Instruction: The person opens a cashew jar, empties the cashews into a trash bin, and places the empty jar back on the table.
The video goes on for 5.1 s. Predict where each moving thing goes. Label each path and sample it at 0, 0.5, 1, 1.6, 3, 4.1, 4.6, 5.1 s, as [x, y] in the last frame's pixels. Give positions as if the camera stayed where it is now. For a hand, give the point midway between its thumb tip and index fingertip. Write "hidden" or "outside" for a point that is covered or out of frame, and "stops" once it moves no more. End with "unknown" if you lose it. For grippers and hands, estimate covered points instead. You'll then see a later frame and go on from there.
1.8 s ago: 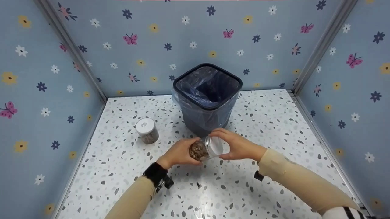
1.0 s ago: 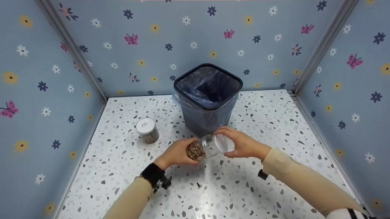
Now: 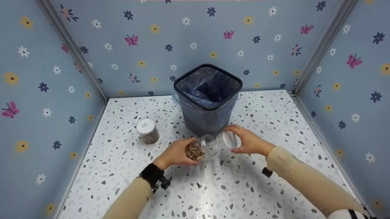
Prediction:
white round jar lid: [230, 140] [232, 143] [231, 149] [229, 153] [229, 158] stops
right hand: [223, 137] [225, 140] [225, 147] [224, 151] [223, 156] [223, 158] [223, 157] [224, 153]

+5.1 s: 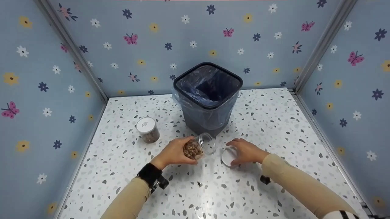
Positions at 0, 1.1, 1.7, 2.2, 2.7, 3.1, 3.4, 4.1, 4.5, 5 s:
right hand: [224, 151] [227, 135] [229, 127] [231, 119] [234, 110] [235, 106] [236, 104] [237, 94] [237, 88] [236, 80]

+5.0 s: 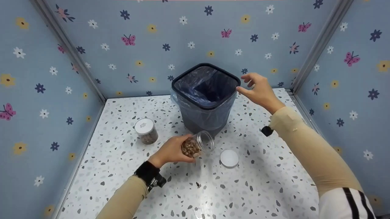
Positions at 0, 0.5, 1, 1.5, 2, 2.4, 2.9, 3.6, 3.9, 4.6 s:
clear plastic cashew jar: [197, 145] [197, 145] [197, 145] [196, 145] [196, 145] [196, 145] [195, 144] [194, 141] [194, 140] [192, 135]
left hand: [191, 146] [191, 145] [191, 145] [190, 146] [191, 147] [190, 147] [190, 146] [189, 144] [189, 142] [187, 137]
right hand: [234, 81] [233, 73] [232, 69] [229, 73] [229, 76] stops

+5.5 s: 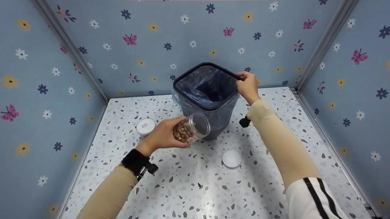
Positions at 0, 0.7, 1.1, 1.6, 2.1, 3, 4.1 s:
clear plastic cashew jar: [191, 128] [190, 120] [190, 114] [192, 104] [190, 92] [187, 87] [182, 82]
left hand: [185, 131] [185, 123] [184, 116] [186, 106] [184, 98] [182, 93] [174, 83]

